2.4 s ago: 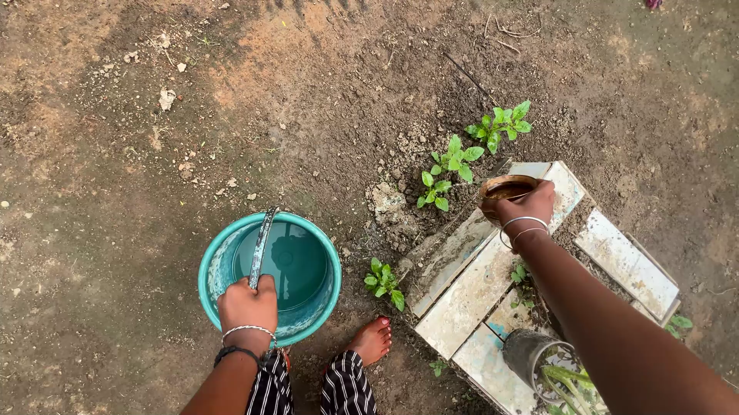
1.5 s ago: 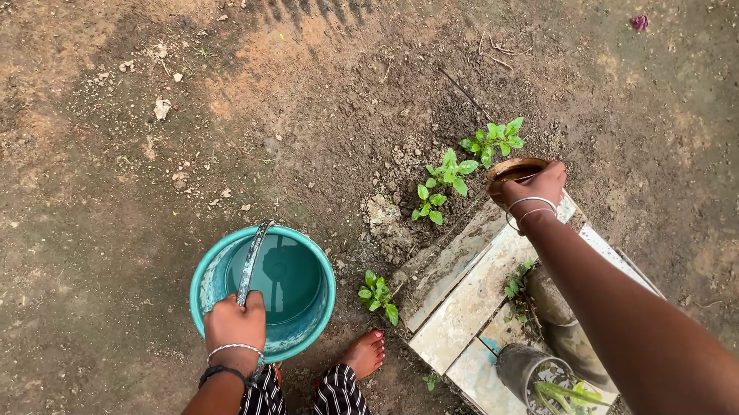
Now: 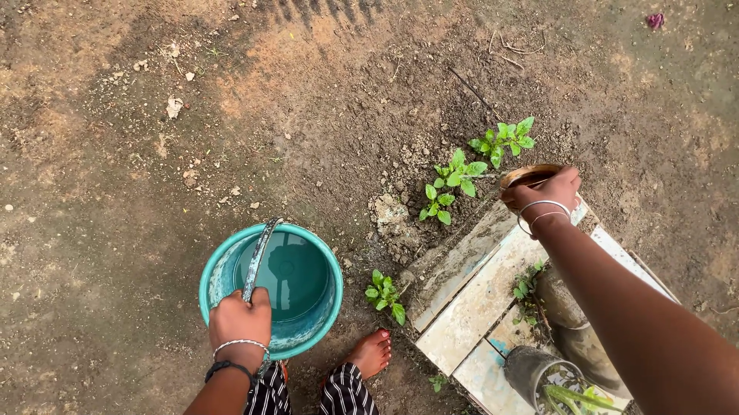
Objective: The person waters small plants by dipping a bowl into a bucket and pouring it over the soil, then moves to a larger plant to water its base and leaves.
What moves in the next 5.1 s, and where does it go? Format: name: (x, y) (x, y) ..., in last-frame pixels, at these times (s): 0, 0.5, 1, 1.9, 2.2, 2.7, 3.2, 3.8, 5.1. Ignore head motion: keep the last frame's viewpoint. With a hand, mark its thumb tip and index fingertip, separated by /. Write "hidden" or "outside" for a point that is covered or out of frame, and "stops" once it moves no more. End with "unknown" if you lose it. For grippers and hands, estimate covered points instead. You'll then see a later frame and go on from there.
teal plastic bucket: (271, 290) (271, 291) (270, 293) (277, 286) (279, 285) (297, 222) (300, 166) (300, 164) (306, 161)
small brass pot: (532, 186) (541, 180) (532, 188) (518, 188) (533, 183) (532, 180) (539, 162) (536, 171) (567, 166)
left hand: (258, 292)/(252, 308) (295, 291)/(294, 307) (301, 295)/(286, 311) (244, 289)/(231, 305) (274, 284)/(264, 297) (288, 201)/(280, 217) (297, 130)/(279, 143) (301, 116)/(280, 130) (326, 125)/(318, 149)
right hand: (502, 195)/(559, 174) (511, 190)/(574, 167) (524, 171)/(555, 180) (490, 197)/(544, 178) (502, 193)/(559, 173) (504, 190)/(559, 171) (504, 176)/(567, 152) (507, 185)/(564, 158) (535, 179)/(599, 154)

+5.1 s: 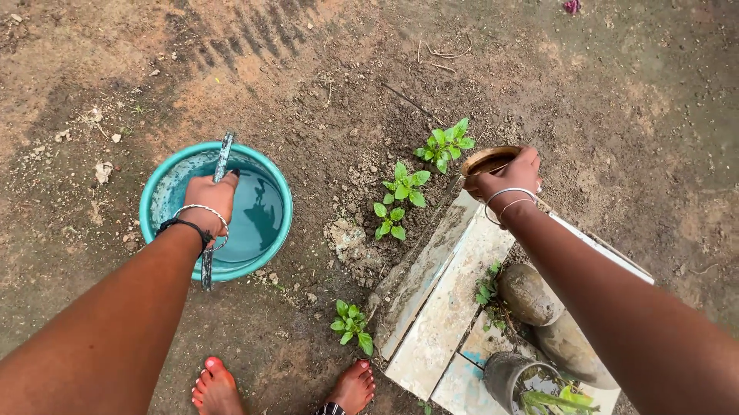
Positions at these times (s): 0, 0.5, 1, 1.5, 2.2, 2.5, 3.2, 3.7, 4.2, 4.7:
teal plastic bucket: (219, 212) (213, 207) (210, 202) (260, 150) (361, 78) (359, 78) (355, 81) stops
small brass pot: (492, 168) (425, 175) (239, 204) (281, 153) (337, 84) (364, 85) (468, 129) (479, 154) (472, 151) (469, 152)
left hand: (236, 172)/(231, 198) (251, 192)/(247, 215) (209, 191)/(213, 210) (284, 143)/(277, 161) (404, 44)/(391, 43) (426, 60)/(403, 60) (418, 121)/(419, 111) (393, 149)/(401, 131) (395, 149)/(392, 138) (392, 149)/(387, 136)
right hand: (464, 187)/(520, 151) (398, 178)/(452, 167) (217, 217)/(264, 193) (250, 208)/(262, 197) (311, 89)/(355, 77) (340, 83)/(383, 83) (452, 114)/(495, 129) (465, 140)/(502, 155) (454, 142)/(489, 150) (452, 144)/(487, 150)

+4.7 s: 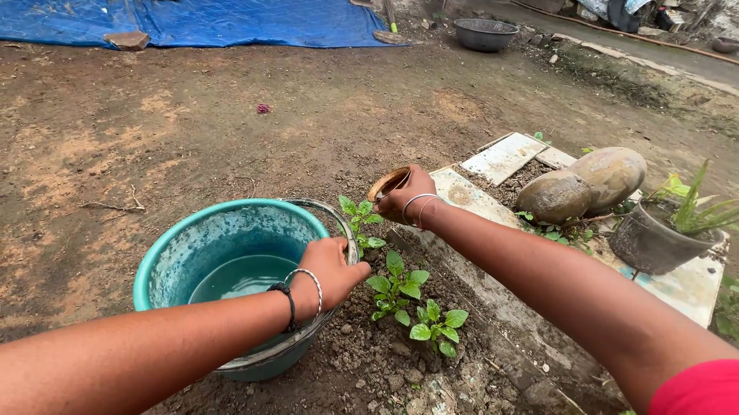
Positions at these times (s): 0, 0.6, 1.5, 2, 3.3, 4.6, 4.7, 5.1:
small brass pot: (393, 194) (390, 189) (401, 192) (404, 192) (438, 233) (463, 268) (464, 269) (472, 279)
right hand: (376, 206)/(396, 178) (374, 204)/(390, 177) (388, 210)/(402, 182) (388, 210)/(406, 180) (424, 250)/(435, 218) (455, 291)/(452, 252) (456, 290)/(454, 251) (466, 303)/(465, 257)

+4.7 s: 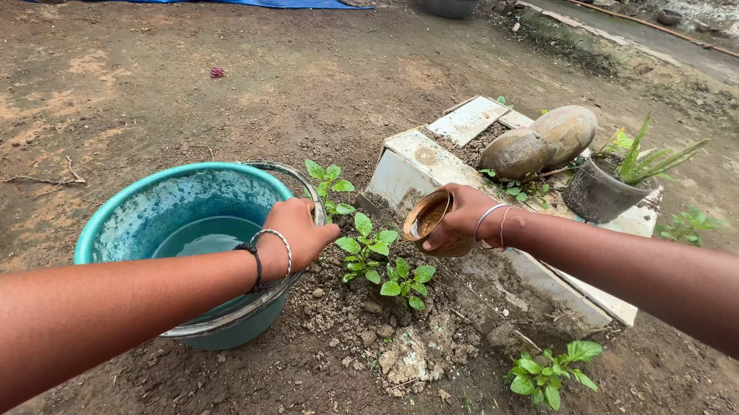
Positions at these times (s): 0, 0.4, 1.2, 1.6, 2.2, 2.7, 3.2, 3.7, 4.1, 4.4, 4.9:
teal plastic bucket: (189, 254) (188, 253) (189, 254) (197, 250) (209, 245) (208, 244) (207, 246) stops
small brass pot: (435, 225) (444, 234) (472, 247) (473, 238) (561, 160) (594, 152) (593, 152) (585, 150) (587, 152) (599, 151) (608, 148)
right hand: (428, 245)/(426, 208) (438, 256)/(437, 214) (467, 269)/(463, 234) (464, 257)/(466, 221) (537, 167)/(557, 145) (571, 153)/(598, 138) (569, 152)/(596, 137) (560, 154)/(586, 137) (565, 156)/(593, 134) (572, 156)/(601, 135) (583, 153)/(612, 135)

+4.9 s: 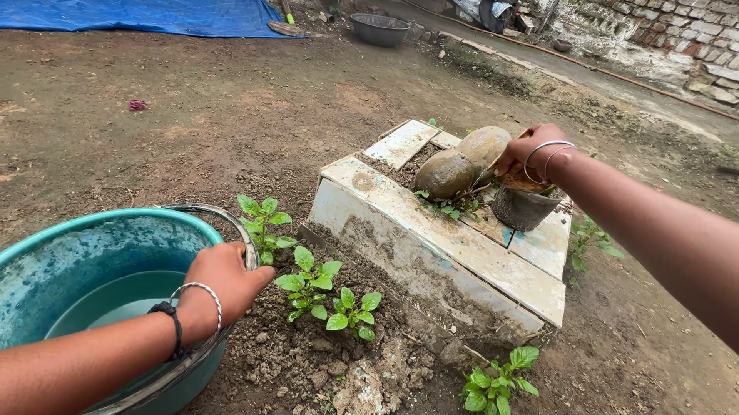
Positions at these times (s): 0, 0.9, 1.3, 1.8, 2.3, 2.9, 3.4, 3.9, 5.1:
teal plastic bucket: (110, 309) (104, 312) (104, 314) (104, 314) (104, 316) (89, 319) stops
small brass pot: (520, 164) (501, 165) (520, 173) (519, 172) (490, 164) (392, 204) (382, 234) (393, 246) (349, 230)
right hand: (500, 169)/(522, 152) (479, 170)/(495, 159) (497, 177)/(516, 166) (495, 178)/(515, 161) (473, 166)/(492, 152) (385, 224)/(400, 181) (383, 261)/(380, 216) (396, 274)/(384, 231) (349, 259)/(346, 214)

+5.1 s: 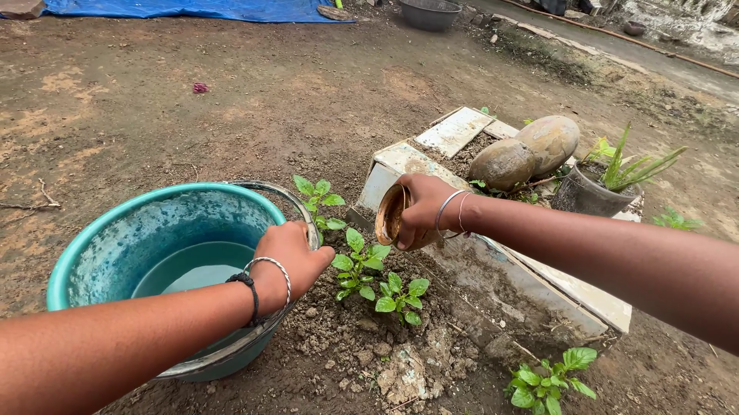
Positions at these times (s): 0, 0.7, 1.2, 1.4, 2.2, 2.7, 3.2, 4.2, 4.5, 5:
small brass pot: (403, 216) (430, 239) (447, 249) (449, 249) (414, 223) (379, 198) (354, 176) (400, 224) (409, 235) (419, 238)
right hand: (403, 244)/(400, 200) (433, 267)/(420, 226) (451, 277)/(435, 238) (454, 279)/(435, 241) (413, 248)/(406, 209) (370, 221)/(371, 180) (344, 203)/(351, 164) (404, 251)/(387, 207) (418, 260)/(397, 217) (438, 268)/(401, 225)

